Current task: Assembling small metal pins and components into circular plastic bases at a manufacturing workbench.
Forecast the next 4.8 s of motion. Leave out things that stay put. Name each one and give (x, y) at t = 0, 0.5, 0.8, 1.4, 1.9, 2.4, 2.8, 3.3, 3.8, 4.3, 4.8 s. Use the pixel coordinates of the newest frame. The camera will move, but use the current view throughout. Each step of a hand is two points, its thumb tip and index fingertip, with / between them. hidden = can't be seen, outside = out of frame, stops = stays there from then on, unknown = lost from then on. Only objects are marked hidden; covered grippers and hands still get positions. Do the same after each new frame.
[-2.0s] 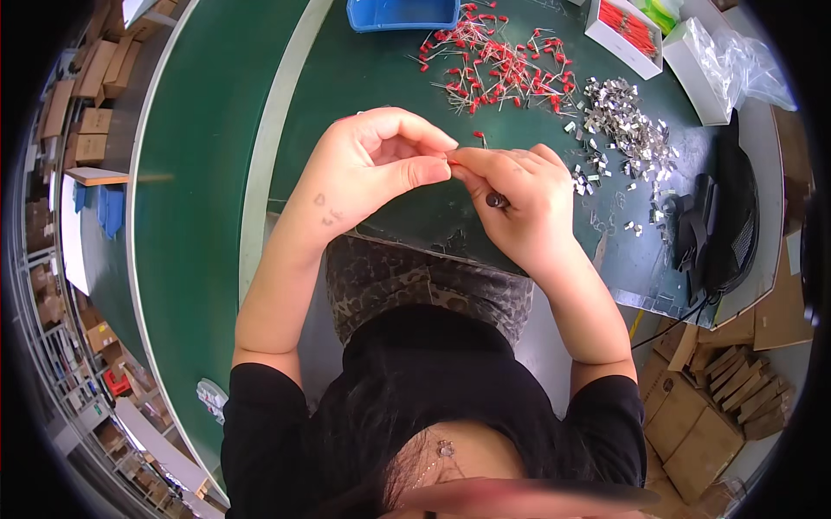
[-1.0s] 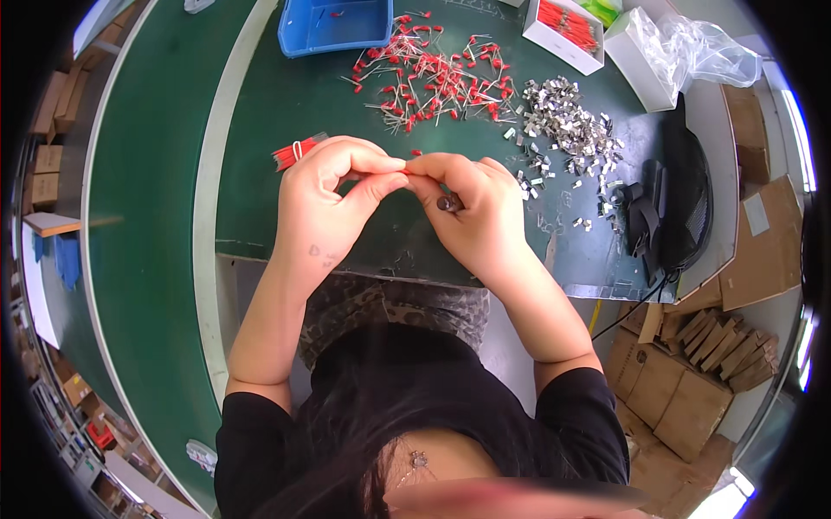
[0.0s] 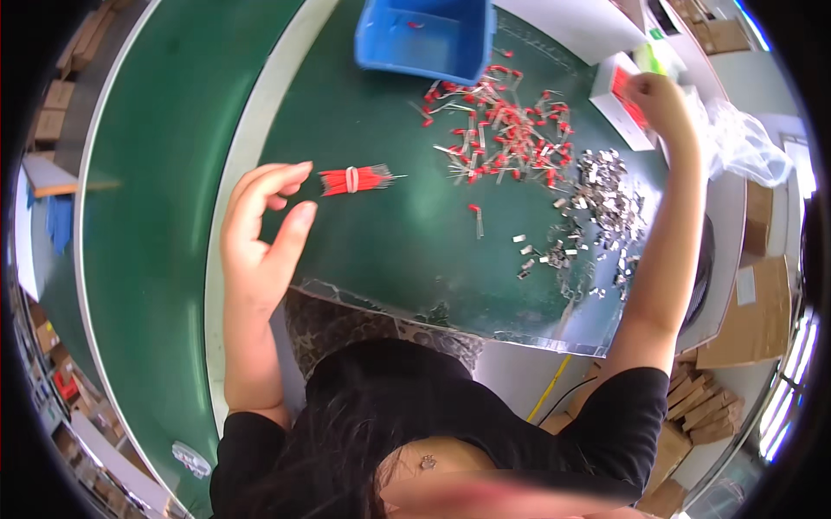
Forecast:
small dark-handled screwdriver: (447, 210) (424, 185) (414, 186) hidden hidden hidden (523, 275) (467, 278) (453, 283) (500, 288) (519, 279)
short red wire: hidden hidden hidden hidden (399, 167) (430, 176) (451, 246) (419, 260) (427, 263) (454, 278) (472, 260)
left hand: (307, 208)/(301, 170) (347, 183)/(345, 166) (352, 184)/(347, 169) (367, 187)/(359, 169) (368, 185)/(362, 169) (392, 197)/(383, 175) (448, 260)/(440, 255) (415, 264)/(415, 259) (419, 274)/(417, 263) (449, 280)/(449, 275) (463, 268)/(467, 257)
right hand: (626, 88)/(631, 90) (403, 180)/(399, 162) (398, 177)/(391, 162) (418, 173)/(411, 163) (428, 172)/(420, 160) (486, 183)/(471, 166) (470, 262)/(472, 235) (430, 271)/(429, 259) (429, 272)/(429, 261) (440, 289)/(444, 271) (455, 276)/(458, 263)

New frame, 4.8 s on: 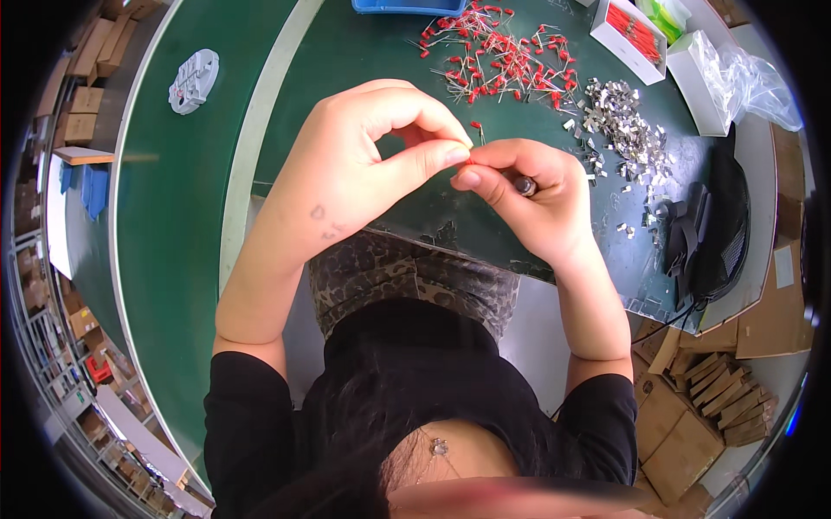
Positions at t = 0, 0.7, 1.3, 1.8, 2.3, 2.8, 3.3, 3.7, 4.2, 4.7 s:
small dark-handled screwdriver: (525, 186) (506, 188) (498, 212) (488, 210) (509, 188) (590, 136) (653, 96) (689, 74) (553, 191) (500, 250)
short red wire: (467, 158) (465, 143) (454, 172) (451, 171) (457, 154) (650, 33) (624, 29) hidden hidden hidden
round gray plastic base: (193, 82) (193, 82) (193, 82) (193, 82) (193, 82) (174, 166) (179, 173) (443, 214) (432, 219) (432, 219)
red-tipped component with metal leads: (478, 128) (478, 128) (478, 128) (478, 128) (478, 128) (478, 128) (478, 128) (478, 128) (473, 133) (422, 197)
left hand: (453, 158)/(456, 147) (434, 126)/(443, 118) (442, 178)/(443, 160) (444, 184)/(443, 166) (451, 165)/(443, 143) (186, 159)/(161, 141) (189, 166)/(162, 144) (460, 261)/(483, 175) (454, 128)/(461, 121) (405, 224)/(405, 207)
right hand: (454, 181)/(457, 170) (463, 165)/(471, 152) (456, 179)/(460, 165) (457, 180)/(457, 166) (456, 170)/(462, 155) (655, 35)/(661, 32) (618, 39)/(625, 38) (650, 53)/(648, 44) (541, 179)/(533, 161) (489, 235)/(481, 212)

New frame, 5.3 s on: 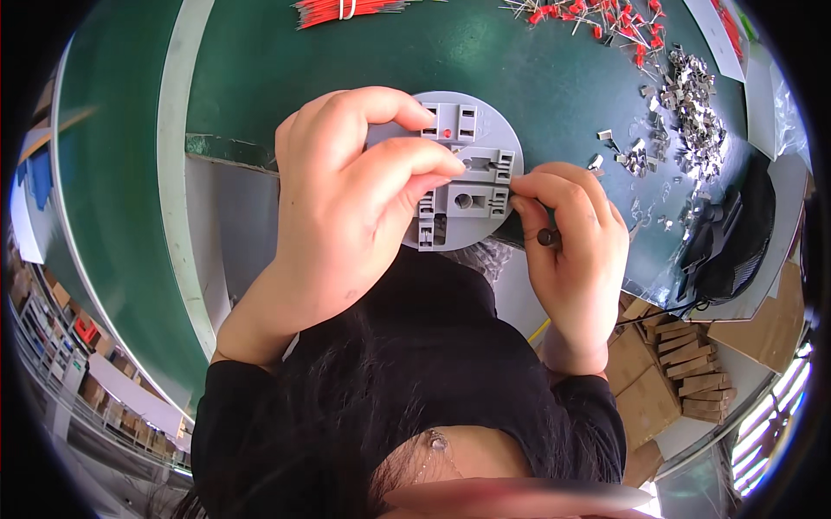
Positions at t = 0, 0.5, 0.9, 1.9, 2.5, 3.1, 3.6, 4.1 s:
small dark-handled screwdriver: (548, 237) (553, 263) (539, 249) (544, 252) (598, 225) (597, 227) (586, 222) (585, 218)
round gray plastic base: (444, 171) (442, 169) (442, 169) (441, 169) (444, 154) (461, 159) stops
red-tipped component with metal leads: (467, 166) (482, 165) (477, 161) (473, 158) (481, 147) (488, 151) stops
small metal clip: hidden hidden hidden hidden (550, 183) (538, 168) (529, 165) (527, 160)
left hand: (424, 166)/(440, 161) (435, 164)/(451, 159) (433, 165)/(445, 151) (429, 161)/(440, 155) (430, 135)/(437, 140) (437, 149)/(446, 145) stops
right hand: (524, 199)/(523, 182) (539, 216)/(505, 172) (527, 212)/(506, 154) (512, 218)/(518, 204) (546, 190)/(560, 174) (553, 181)/(547, 161) (542, 173)/(548, 157) (546, 174)/(541, 148)

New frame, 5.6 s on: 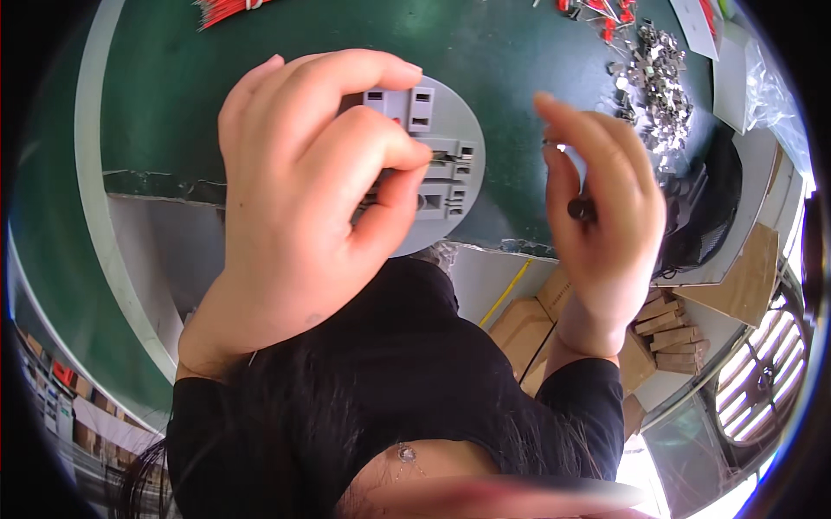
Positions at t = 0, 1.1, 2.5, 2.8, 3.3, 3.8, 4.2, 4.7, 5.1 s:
small dark-handled screwdriver: (582, 209) (544, 223) (522, 241) (515, 225) (497, 187) (501, 159) (638, 231) (656, 204) (623, 223)
round gray plastic base: (405, 163) (408, 159) (395, 159) (405, 153) (404, 155) (406, 152) (143, 206) (45, 148) hidden
round gray plastic base: hidden hidden hidden hidden (47, 176) (47, 176) (47, 176) (47, 176) (414, 133)
red-tipped component with metal leads: (440, 156) (445, 155) (449, 157) (449, 147) (450, 146) (466, 149) hidden hidden hidden
small metal clip: (551, 143) (489, 165) (472, 159) (473, 142) (468, 141) (481, 145) hidden hidden hidden
left hand: (375, 155)/(389, 152) (384, 158)/(398, 155) (389, 163)/(394, 158) (398, 154)/(404, 152) (388, 165)/(394, 149) (395, 241)/(428, 157) (182, 250)/(85, 223) unknown
right hand: (547, 154)/(539, 137) (484, 177)/(504, 175) (501, 206)/(480, 172) (508, 199)/(490, 146) (672, 430)/(592, 328) (748, 380)/(652, 271) (738, 387)/(687, 358) (637, 245)/(631, 227) (567, 157)/(553, 134)

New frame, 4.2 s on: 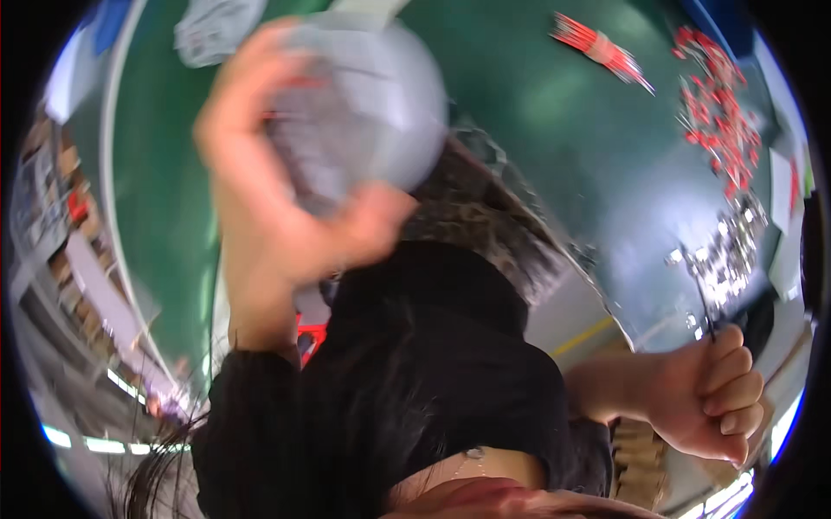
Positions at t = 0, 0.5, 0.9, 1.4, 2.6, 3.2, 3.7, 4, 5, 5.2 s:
small dark-handled screwdriver: (710, 324) (723, 312) (698, 320) (668, 328) (641, 314) (662, 298) (659, 291) (658, 291) (678, 315) (666, 301)
round gray plastic base: (353, 114) outside hidden hidden (285, 272) stops
round gray plastic base: (218, 26) (218, 26) (606, 201) stops
red-tipped component with metal leads: hidden hidden hidden (719, 158) (626, 204) stops
small metal clip: hidden hidden hidden (671, 256) (626, 238) (641, 233) (636, 225) stops
left hand: (378, 179)/(301, 77) (284, 24)/outside (597, 184)/(659, 159) (696, 132)/(698, 130) (592, 184)/(613, 182) (590, 185)/(614, 185) (587, 185)/(610, 189) (588, 189)/(610, 190) (589, 183)/(611, 187) (590, 182)/(612, 186)
right hand: (745, 443)/(717, 419) (705, 336)/(702, 324) (667, 264)/(668, 242) (657, 278)/(680, 258) (624, 253)/(641, 249) (641, 241)/(659, 237) (642, 236)/(656, 229) (646, 237)/(655, 228) (668, 259)/(674, 229) (655, 246)/(664, 232)

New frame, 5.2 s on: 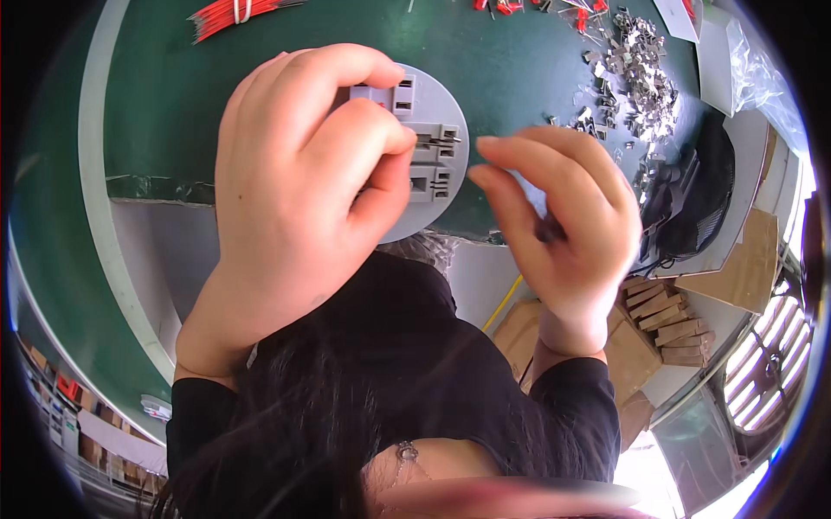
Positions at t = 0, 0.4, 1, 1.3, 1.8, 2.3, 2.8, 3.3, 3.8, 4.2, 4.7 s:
small dark-handled screwdriver: (551, 230) (478, 205) (562, 212) (562, 217) (513, 243) (526, 267) (536, 230) (522, 214) (507, 206) (495, 208) (536, 168)
red-tipped component with metal leads: (425, 140) (427, 142) (419, 141) (425, 143) (426, 144) (428, 144) (430, 145) (430, 148) (425, 144) (431, 132) (436, 123)
small metal clip: (529, 136) (524, 142) (518, 150) (474, 168) (476, 166) (478, 164) (480, 162) (471, 160) (455, 139) (454, 132) (458, 118)
right hand: (507, 163)/(502, 143) (478, 156)/(474, 144) (535, 158)/(521, 137) (481, 180)/(483, 173) (492, 190)/(463, 165) (468, 197)/(456, 153) (473, 173)/(487, 156) (461, 176)/(484, 170) (493, 163)/(475, 150) (489, 162)/(469, 145) (501, 273)/(484, 221)

